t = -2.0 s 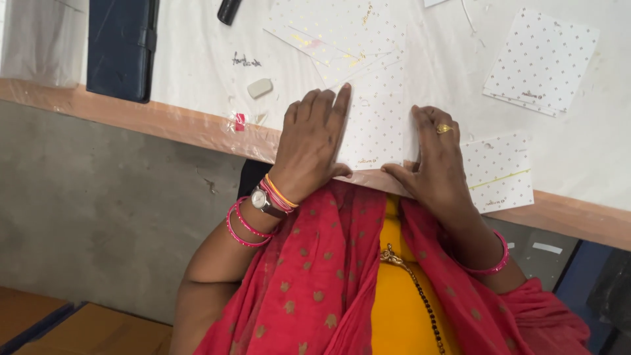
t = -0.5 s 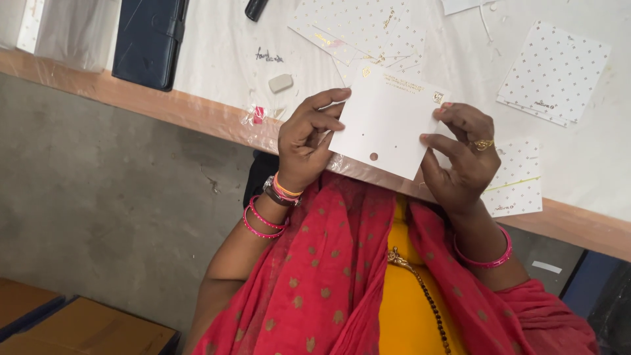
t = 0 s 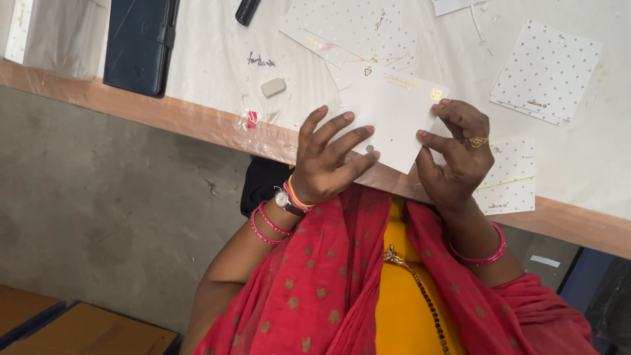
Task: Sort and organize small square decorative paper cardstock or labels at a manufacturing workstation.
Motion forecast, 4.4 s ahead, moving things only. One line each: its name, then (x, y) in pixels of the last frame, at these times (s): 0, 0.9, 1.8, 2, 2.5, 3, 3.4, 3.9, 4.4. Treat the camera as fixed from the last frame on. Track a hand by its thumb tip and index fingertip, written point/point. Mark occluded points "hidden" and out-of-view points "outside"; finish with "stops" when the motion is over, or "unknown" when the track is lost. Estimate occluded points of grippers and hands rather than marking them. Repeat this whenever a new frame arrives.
white dotted card: (390, 116) (556, 88) (537, 69) stops
white dotted card: hidden (375, 71) (383, 127) (391, 128) (366, 150) stops
white dotted card: hidden hidden hidden hidden hidden hidden (327, 18) (402, 77) (424, 81)
white dotted card: hidden hidden hidden hidden hidden hidden (315, 56) (331, 74) (344, 18)
left hand: (372, 157)/(373, 158) (327, 118)/(323, 97) (345, 130)/(332, 82) (351, 131)/(339, 84) (326, 61)/outside (360, 67)/outside (296, 21)/(279, 4) (317, 57)/(317, 55) (317, 20)/outside
right hand: (420, 136)/(419, 138) (598, 111)/(605, 112) (521, 97)/(609, 71) (501, 97)/(595, 58) (390, 136)/(413, 83) (377, 142)/(401, 90) (388, 126)/(406, 84) (434, 91)/(443, 97) (451, 114)/(455, 99)

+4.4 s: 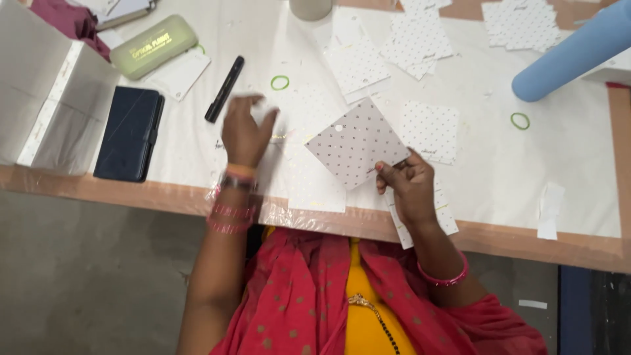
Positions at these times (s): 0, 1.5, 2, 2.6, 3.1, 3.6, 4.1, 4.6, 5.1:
white dotted card: (357, 143) (324, 167) (316, 168) (275, 160) (267, 108) (267, 106) (266, 103) stops
white dotted card: (301, 113) (301, 113) (301, 113) (301, 113) (301, 113) (301, 113) (312, 111) (355, 105) (340, 140)
left hand: (275, 112)/(263, 99) (298, 187)/(293, 181) (288, 157)/(288, 145) (260, 169)/(245, 149) (265, 110)/(246, 69) (294, 145)/(284, 84) (290, 146)/(280, 89) (310, 119)/(304, 99) (307, 153)/(306, 146)
right hand: (380, 162)/(381, 152) (374, 175)/(378, 146) (363, 183)/(360, 194) (359, 200)/(358, 188) (339, 146)/(351, 111) (327, 128)/(309, 71) (331, 90)/(333, 81) (399, 89)/(400, 81) (385, 154)/(386, 155)

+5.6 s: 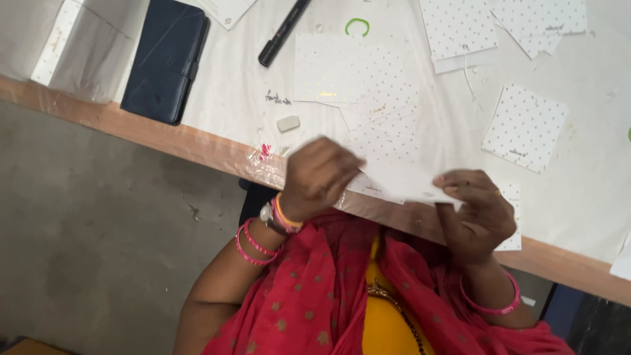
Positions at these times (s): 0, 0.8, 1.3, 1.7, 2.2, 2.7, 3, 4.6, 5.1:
white dotted card: (409, 182) (387, 161) stops
small white eraser: (288, 123) (349, 164) (370, 186) (343, 182) (346, 156) (335, 162) (337, 158) (456, 289) (299, 297)
left hand: (358, 166)/(361, 161) (348, 170)/(350, 151) (365, 195)/(370, 180) (345, 195)/(349, 178) (341, 167)/(348, 153) (338, 163)/(345, 148) (339, 163)/(345, 151) (470, 324)/(476, 297) (330, 345)/(323, 327)
right hand: (438, 193)/(451, 190) (369, 199)/(383, 169) (379, 197)/(384, 178) (379, 202)/(382, 199) (372, 190)/(386, 165) (373, 184)/(385, 159) (373, 185)/(388, 158) unknown

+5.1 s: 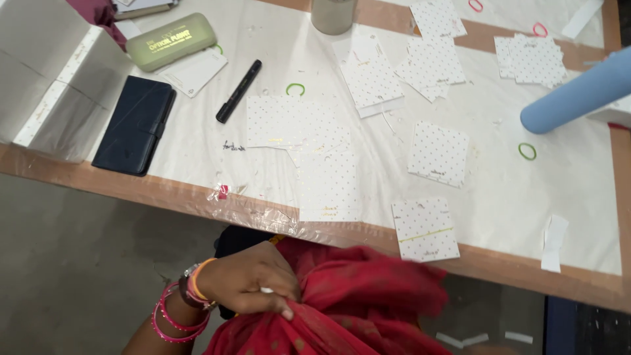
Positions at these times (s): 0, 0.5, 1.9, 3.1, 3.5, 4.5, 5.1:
small white eraser: (266, 290) hidden (298, 185) (323, 174) (328, 176) (247, 147) (247, 147)
left hand: (295, 320)/(289, 311) (403, 324)/(425, 302) (309, 203)/(311, 189) (317, 199)/(322, 191) (320, 201)/(325, 191) (310, 194)/(297, 143) (235, 122)/(239, 109)

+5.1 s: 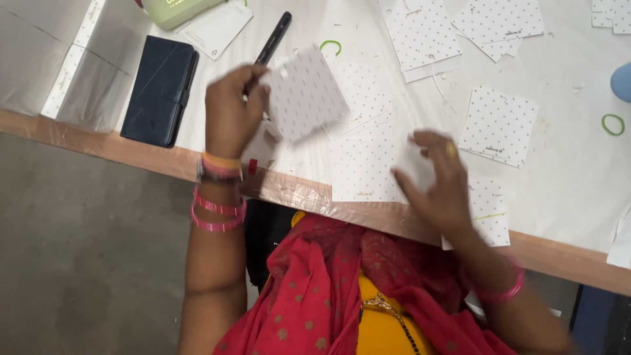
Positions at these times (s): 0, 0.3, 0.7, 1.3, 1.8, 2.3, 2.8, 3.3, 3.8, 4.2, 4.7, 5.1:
white dotted card: (363, 94) (363, 94) (343, 97) (416, 134) (382, 153) (364, 136) (362, 161) (362, 157) (317, 105) (324, 98) stops
white dotted card: hidden hidden hidden (426, 149) (390, 161) (411, 155) (419, 139) (420, 138) (413, 133) (398, 129) (383, 110) (384, 121)
left hand: (269, 89)/(273, 73) (319, 120)/(309, 71) (321, 139)/(309, 100) (343, 124)/(325, 92) (344, 136)/(348, 125) (324, 126)/(325, 119) (324, 183)/(325, 183) (330, 180)/(325, 182) (288, 93)/(283, 71) (362, 144)/(358, 131) (346, 133)/(354, 138) (345, 142)/(351, 142)
right hand: (389, 172)/(409, 137) (368, 108)/(386, 78) (367, 90)/(378, 71) (457, 132)/(467, 129) (428, 141)/(425, 142) (437, 138)/(437, 142) (448, 133)/(450, 134) (448, 128)/(451, 130) (450, 134)/(456, 127) (437, 128)/(443, 123) (440, 144)/(418, 138) (418, 156)/(422, 142)

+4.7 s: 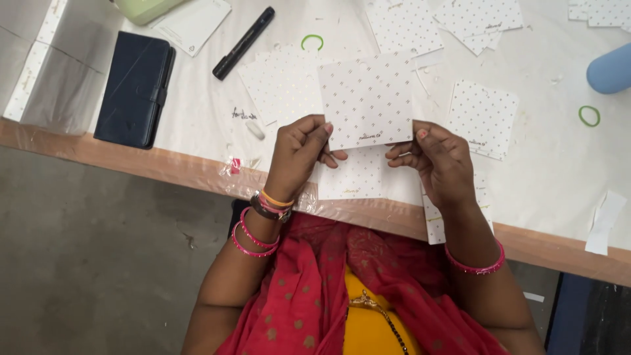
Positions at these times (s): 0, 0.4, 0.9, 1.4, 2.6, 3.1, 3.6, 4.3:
white dotted card: (366, 101) (367, 111) (370, 164) (354, 178) (348, 154) (347, 162) (301, 154) (287, 177)
white dotted card: hidden hidden (359, 109) (359, 109) (359, 109) (359, 109) (359, 109) (345, 110)
left hand: (329, 126)/(338, 130) (329, 135)/(335, 135) (326, 152)/(333, 146) (318, 170)/(316, 163) (327, 178)/(310, 147) (325, 174)/(322, 151) (275, 163)/(269, 154) (263, 169)/(260, 161)
right hand: (425, 132)/(403, 127) (403, 145)/(407, 131) (408, 150)/(409, 145) (415, 156)/(417, 145) (363, 177)/(386, 135) (365, 178)/(392, 131) (375, 131)/(383, 72) (364, 134)/(369, 62)

